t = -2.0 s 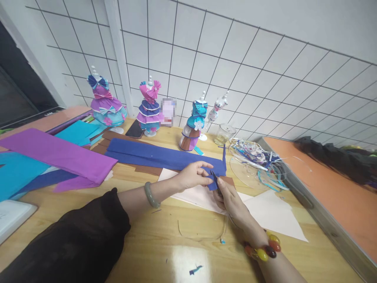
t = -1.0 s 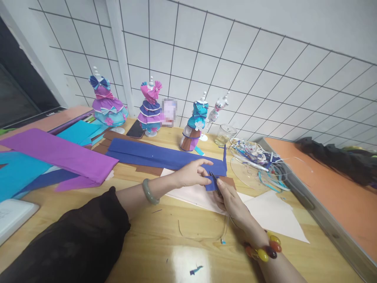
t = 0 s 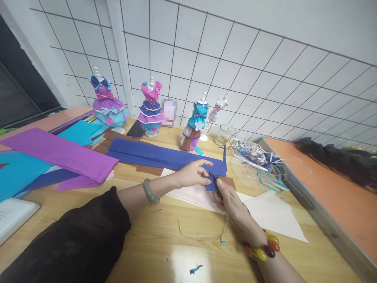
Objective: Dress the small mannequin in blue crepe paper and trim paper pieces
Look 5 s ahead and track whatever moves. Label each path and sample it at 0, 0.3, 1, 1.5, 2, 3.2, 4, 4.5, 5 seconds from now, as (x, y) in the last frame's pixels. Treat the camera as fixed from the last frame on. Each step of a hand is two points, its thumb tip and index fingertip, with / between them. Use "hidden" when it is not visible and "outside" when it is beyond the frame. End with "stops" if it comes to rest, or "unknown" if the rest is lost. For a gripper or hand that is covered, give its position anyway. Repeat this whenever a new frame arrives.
left hand: (214, 185)/(215, 167) (213, 184)/(214, 167) (213, 184)/(215, 168) (214, 182)/(214, 165) (213, 182)/(214, 166) (212, 179)/(213, 163) (212, 177)/(212, 162) (212, 176)/(211, 160) (212, 174)/(211, 159)
right hand: (217, 180)/(221, 199) (218, 180)/(221, 199) (218, 179)/(221, 199) (219, 180)/(221, 197) (218, 179)/(220, 195) (218, 179)/(223, 197) (218, 179)/(218, 195) (218, 179)/(217, 193) (217, 179)/(216, 192)

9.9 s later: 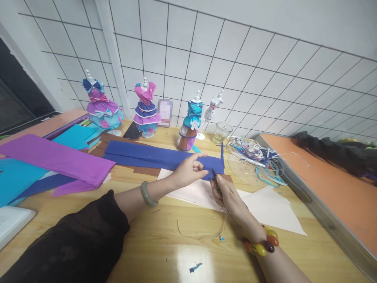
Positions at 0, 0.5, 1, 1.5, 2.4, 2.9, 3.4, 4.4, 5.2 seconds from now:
right hand: (217, 176)/(214, 189) (217, 176)/(214, 189) (216, 177)/(213, 189) (216, 177)/(214, 190) (215, 178)/(213, 192) (215, 177)/(215, 193) (214, 178)/(213, 193) (211, 179)/(213, 194) (210, 180)/(214, 196)

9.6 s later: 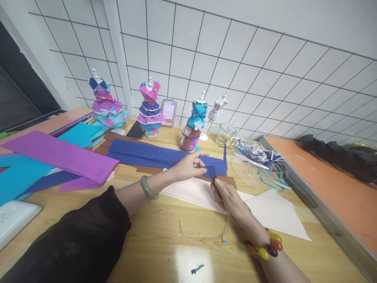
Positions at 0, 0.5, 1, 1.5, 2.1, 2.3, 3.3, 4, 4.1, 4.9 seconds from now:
small piece of blue crepe paper: (210, 171) (210, 172) (210, 175) (209, 176) (209, 176) (209, 178) (211, 180) (212, 181) stops
left hand: (209, 172)/(210, 157) (209, 175)/(211, 159) (211, 177)/(211, 161) (212, 177)/(211, 161) (212, 175)/(210, 158) (212, 177)/(211, 159) (212, 179)/(210, 158) (214, 178)/(209, 158) stops

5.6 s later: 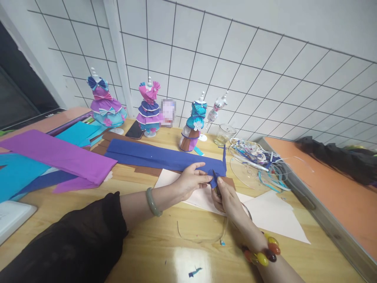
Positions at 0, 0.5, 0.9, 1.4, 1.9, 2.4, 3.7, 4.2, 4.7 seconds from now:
left hand: (213, 178)/(207, 164) (213, 178)/(206, 165) (213, 178)/(207, 166) (213, 178)/(208, 166) (214, 180)/(210, 167) (214, 181)/(211, 167) (214, 182)/(214, 164) (213, 183)/(216, 166) (213, 184)/(216, 167)

